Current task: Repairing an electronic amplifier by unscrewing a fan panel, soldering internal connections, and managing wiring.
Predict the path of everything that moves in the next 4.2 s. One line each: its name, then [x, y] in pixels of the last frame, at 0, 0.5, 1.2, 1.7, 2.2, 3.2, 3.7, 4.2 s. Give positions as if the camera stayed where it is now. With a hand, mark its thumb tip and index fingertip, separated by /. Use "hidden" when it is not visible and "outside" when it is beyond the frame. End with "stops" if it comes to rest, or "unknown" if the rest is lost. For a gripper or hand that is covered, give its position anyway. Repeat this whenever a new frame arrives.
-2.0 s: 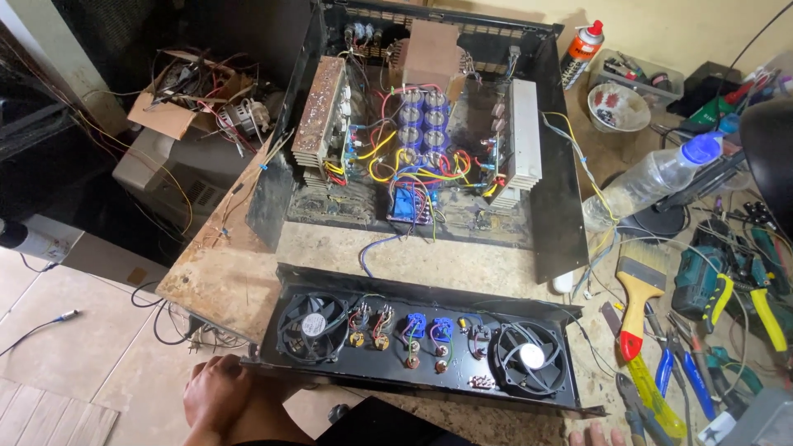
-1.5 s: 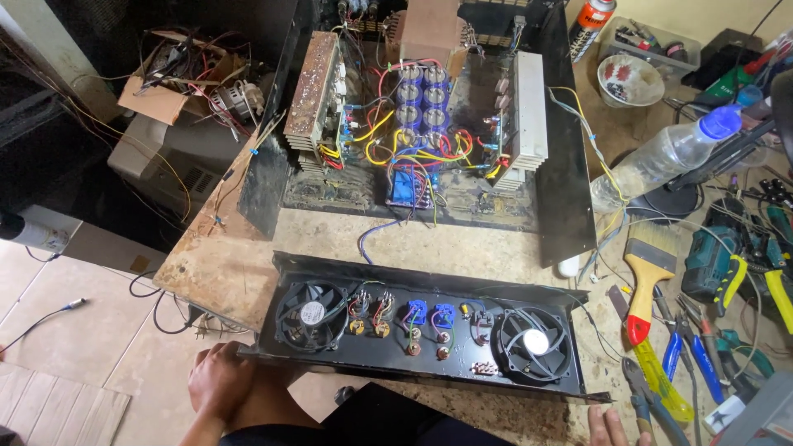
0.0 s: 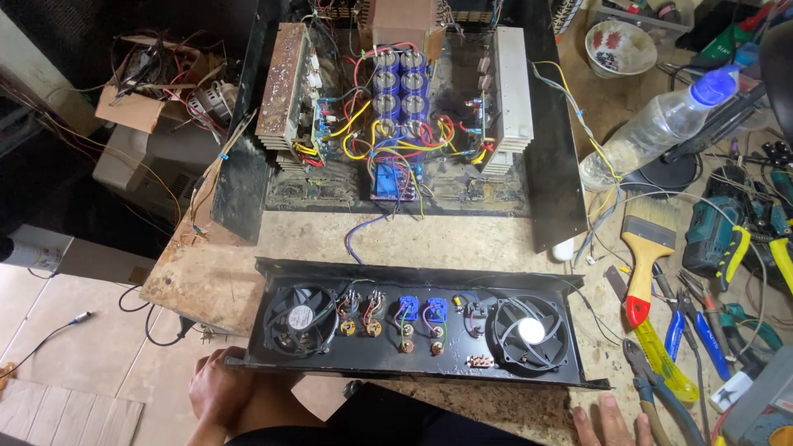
left hand: [246, 359]/[251, 355] [245, 361]/[250, 354] [180, 236]/[172, 224] [218, 239]/[198, 198] [194, 234]/[196, 204] [227, 229]/[208, 208] [220, 224]/[193, 205] [219, 223]/[206, 207]
right hand: outside/[580, 407] outside/[584, 404] [603, 358]/[617, 331] [511, 157]/[523, 128] [515, 149]/[527, 126] [515, 153]/[523, 121] [507, 149]/[522, 121] [506, 149]/[520, 122]

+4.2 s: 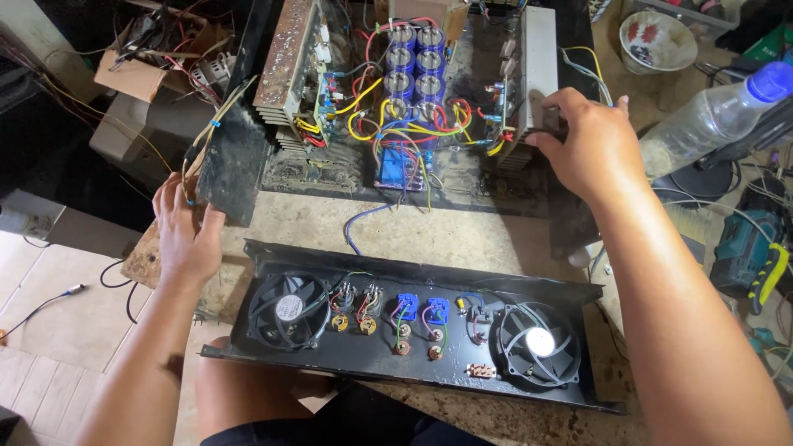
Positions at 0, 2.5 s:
left hand: [215, 195]/[204, 177] [372, 130]/[377, 122]

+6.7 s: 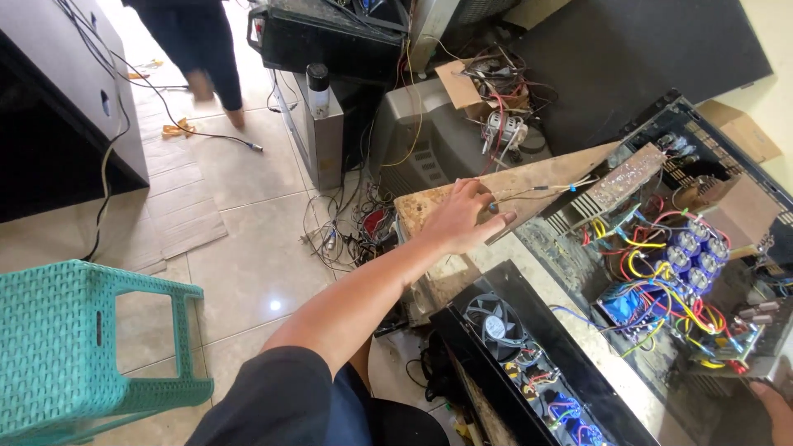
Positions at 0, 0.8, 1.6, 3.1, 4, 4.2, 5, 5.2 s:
left hand: [513, 216]/[495, 204] [509, 220]/[494, 212] [507, 216]/[492, 211] [511, 213]/[492, 207] [503, 208]/[498, 199] [502, 189]/[503, 186] [538, 168]/[543, 171] [541, 173]/[548, 172]
right hand: [750, 372]/[776, 362] [753, 391]/[791, 383] [767, 394]/outside [766, 390]/outside [764, 390]/outside [764, 392]/outside [772, 397]/outside [770, 396]/outside

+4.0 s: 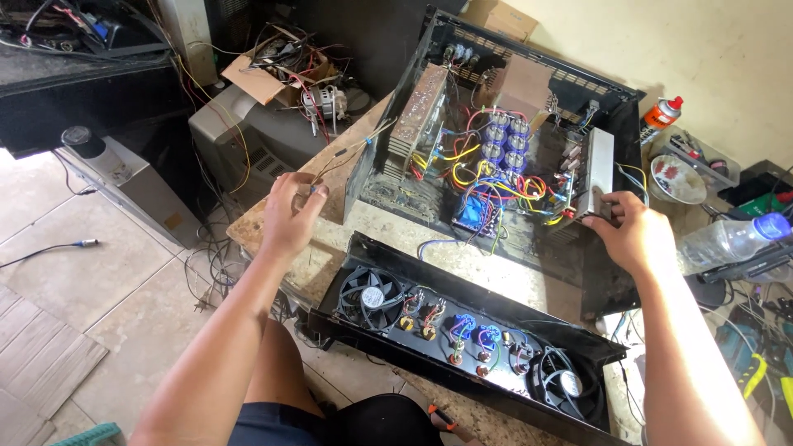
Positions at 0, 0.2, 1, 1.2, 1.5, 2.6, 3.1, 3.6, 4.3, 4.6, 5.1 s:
thin wire bundle with blue tape: [365, 142] [368, 144] [361, 129] [363, 127] [368, 128] [366, 119] [359, 106] [359, 115] [364, 126] [356, 127] [356, 129]
left hand: [324, 188]/[319, 181] [309, 172]/[313, 167] [331, 137]/[337, 136] [334, 140]/[340, 136] [338, 147]/[343, 139] [343, 132]/[339, 125] [339, 123]/[339, 116] [341, 119]/[339, 116] [301, 164]/[285, 156] [300, 158]/[281, 154] [302, 156]/[286, 157]

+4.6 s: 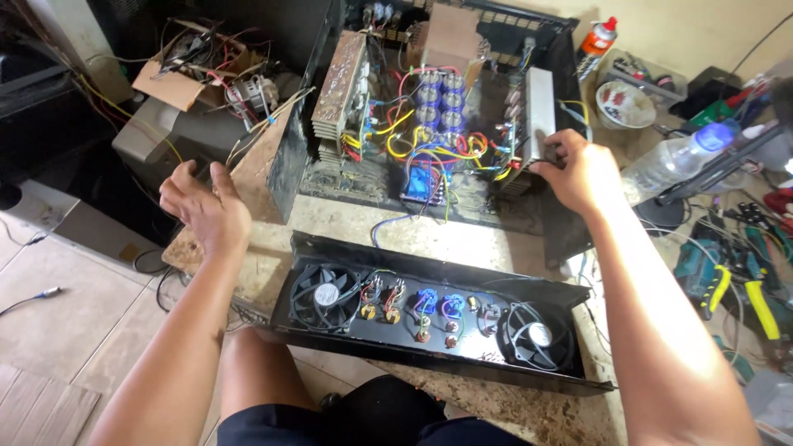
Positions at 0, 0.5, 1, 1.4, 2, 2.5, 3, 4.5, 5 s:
left hand: [220, 167]/[197, 167] [219, 165]/[204, 170] [225, 167]/[209, 172] [236, 168]/[215, 170] [238, 170]/[218, 174] [241, 170]/[224, 173] [233, 166]/[224, 171] [257, 185]/[230, 175] [257, 186]/[232, 177]

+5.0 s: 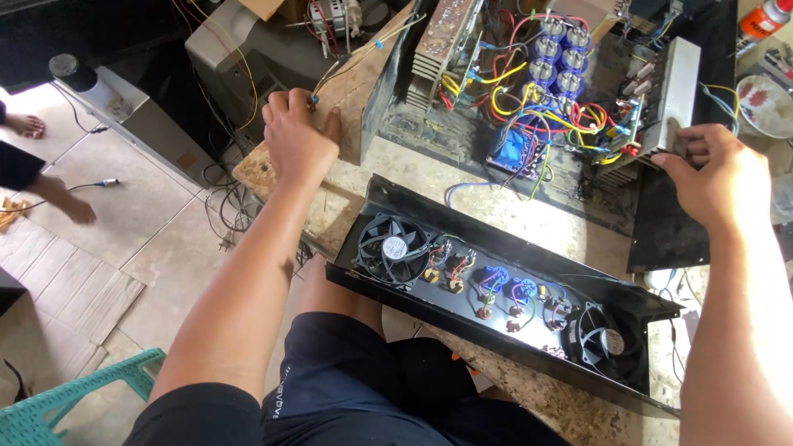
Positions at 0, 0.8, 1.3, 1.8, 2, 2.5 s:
thin wire bundle with blue tape: [375, 45] [377, 44] [378, 46] [371, 43] [366, 41] [342, 50]
right hand: [656, 158]/[684, 139] [657, 157]/[683, 136] [657, 157]/[685, 138] [657, 156]/[687, 138] [655, 155]/[684, 137] [657, 153]/[685, 158]

